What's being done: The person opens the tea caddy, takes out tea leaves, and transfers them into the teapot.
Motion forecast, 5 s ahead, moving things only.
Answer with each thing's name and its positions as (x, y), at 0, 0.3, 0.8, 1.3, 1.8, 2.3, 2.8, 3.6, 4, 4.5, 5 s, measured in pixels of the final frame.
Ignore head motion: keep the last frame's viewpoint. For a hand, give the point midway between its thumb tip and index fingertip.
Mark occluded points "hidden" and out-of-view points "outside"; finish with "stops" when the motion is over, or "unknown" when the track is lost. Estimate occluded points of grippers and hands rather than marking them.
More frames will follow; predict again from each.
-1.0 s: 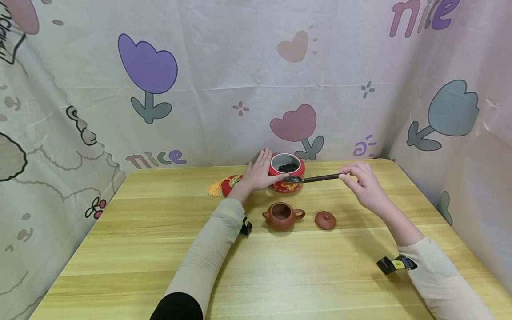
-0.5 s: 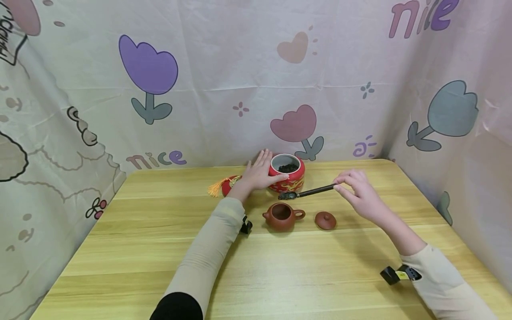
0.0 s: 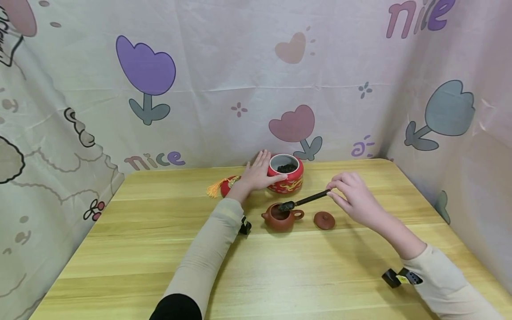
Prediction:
dark wooden tea scoop: (306, 199) (304, 200) (302, 201) (299, 203) (301, 199) (301, 200) (298, 201) (311, 183) (318, 169) (314, 161) (302, 161)
right hand: (326, 194) (320, 196) (314, 198) (316, 199) (319, 196) (314, 198) (311, 199) (328, 182) (336, 169) (329, 159) (311, 154)

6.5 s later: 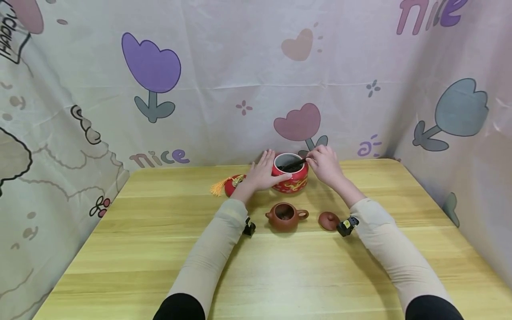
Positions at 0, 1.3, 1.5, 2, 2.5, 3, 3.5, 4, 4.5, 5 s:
dark wooden tea scoop: (298, 163) (310, 160) (311, 160) (313, 161) (315, 166) (316, 180) (314, 192) (309, 201) (305, 202) (317, 196)
right hand: (304, 159) (324, 159) (327, 160) (332, 160) (337, 164) (339, 177) (336, 189) (324, 196) (320, 202) (335, 196)

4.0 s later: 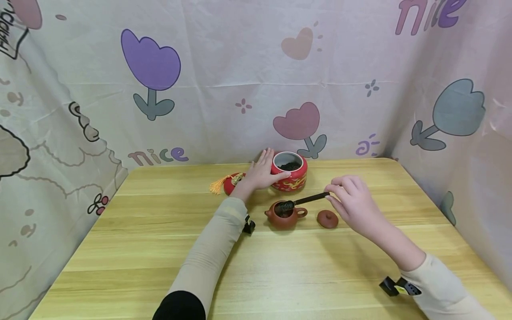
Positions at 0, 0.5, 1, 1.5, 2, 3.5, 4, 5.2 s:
dark wooden tea scoop: (308, 199) (304, 200) (315, 194) (333, 184) (356, 172) (373, 186) (371, 190) (366, 192)
right hand: (323, 195) (319, 200) (334, 194) (358, 186) (384, 175) (397, 190) (392, 196) (384, 194)

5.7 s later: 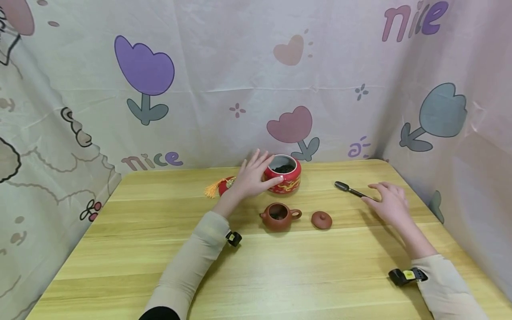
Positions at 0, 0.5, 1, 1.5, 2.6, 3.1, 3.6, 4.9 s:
brown clay teapot lid: (322, 220) (322, 220) (322, 220) (321, 219) (320, 215) (316, 206) (303, 200) (278, 209)
left hand: (274, 167) (274, 186) (274, 204) (273, 211) unknown
right hand: (364, 191) (345, 195) (324, 207) (319, 217) (317, 214) (314, 205) (299, 199) (273, 208)

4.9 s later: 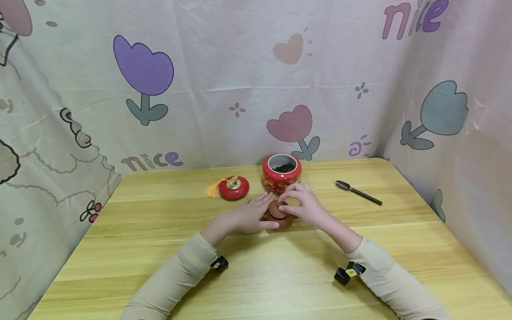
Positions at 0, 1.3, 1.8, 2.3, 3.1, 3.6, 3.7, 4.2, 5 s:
right hand: (274, 207) (274, 210) (278, 202) (291, 182) (297, 168) (290, 162) (288, 162) (285, 163) unknown

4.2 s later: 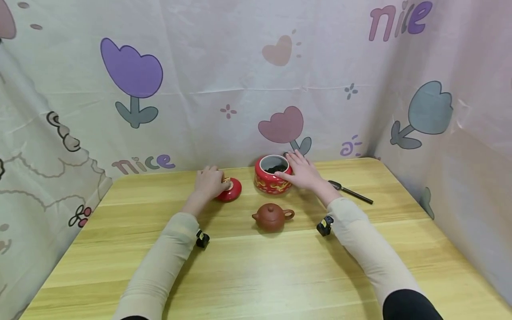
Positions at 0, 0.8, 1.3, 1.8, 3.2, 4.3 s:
red tea caddy lid with tassel: (229, 188) (229, 187) (229, 179) (234, 168) (268, 159) (272, 162)
left hand: (220, 184) (219, 183) (219, 176) (227, 163) (264, 153) (269, 157)

